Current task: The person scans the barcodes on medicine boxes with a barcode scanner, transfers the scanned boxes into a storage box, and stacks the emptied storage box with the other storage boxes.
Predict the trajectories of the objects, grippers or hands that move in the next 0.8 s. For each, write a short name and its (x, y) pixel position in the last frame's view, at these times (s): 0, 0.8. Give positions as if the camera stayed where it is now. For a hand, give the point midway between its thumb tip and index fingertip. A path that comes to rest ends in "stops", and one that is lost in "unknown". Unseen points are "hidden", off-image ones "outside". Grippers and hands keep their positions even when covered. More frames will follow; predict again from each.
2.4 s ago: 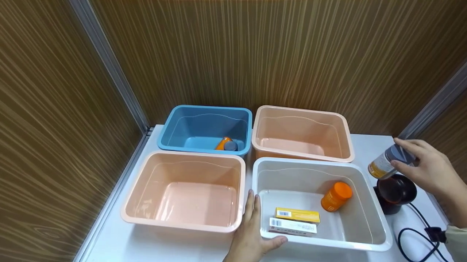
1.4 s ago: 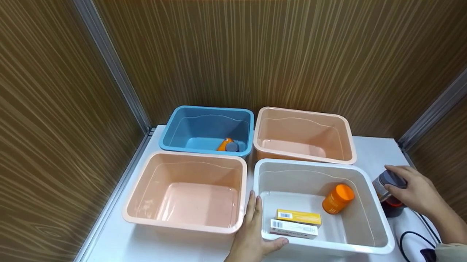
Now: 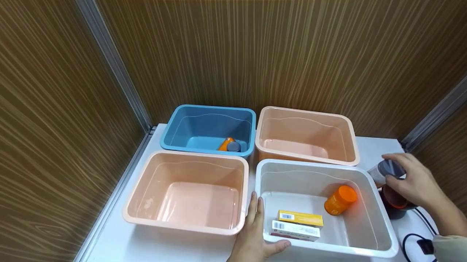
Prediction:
gray-capped medicine bottle: (385, 172) (337, 141)
right hand: (387, 166) (340, 131)

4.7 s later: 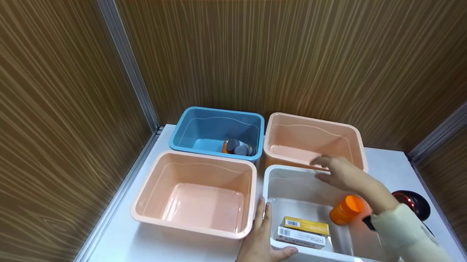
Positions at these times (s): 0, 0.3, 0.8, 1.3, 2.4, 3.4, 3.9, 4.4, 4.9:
orange medicine bottle: (347, 210) (347, 210) (344, 214) (342, 214) (331, 162) (332, 160) (336, 160) (357, 164) (383, 171)
right hand: (316, 170) (332, 195) (337, 204) (339, 204) (334, 150) (334, 145) (338, 148) (360, 152) (386, 159)

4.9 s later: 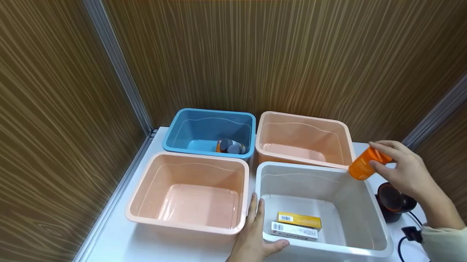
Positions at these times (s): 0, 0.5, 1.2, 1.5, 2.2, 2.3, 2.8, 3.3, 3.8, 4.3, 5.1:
orange medicine bottle: (369, 162) (389, 172) (382, 182) (381, 184) (378, 186) (378, 186) (380, 188) (384, 184) (386, 179) (386, 183) (375, 153)
right hand: (372, 151) (392, 162) (381, 174) (378, 177) (372, 182) (371, 182) (375, 184) (382, 176) (391, 172) (388, 174) (379, 143)

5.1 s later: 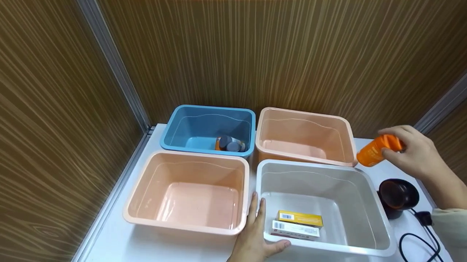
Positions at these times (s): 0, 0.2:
orange medicine bottle: (378, 150) (365, 142)
right hand: (383, 140) (369, 133)

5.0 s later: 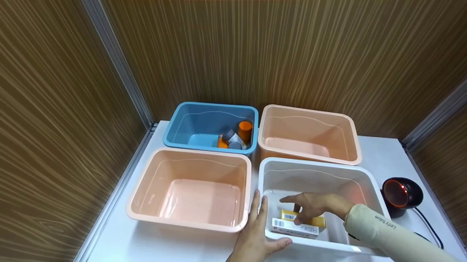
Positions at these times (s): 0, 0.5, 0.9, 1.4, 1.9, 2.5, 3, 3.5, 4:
yellow and white medicine box: (303, 219) (303, 211) (304, 192) (321, 162) (324, 155) (328, 154) (360, 153) (402, 173) (397, 198)
right hand: (291, 211) (291, 204) (297, 172) (321, 149) (325, 147) (335, 152) (374, 150) (418, 168) (406, 193)

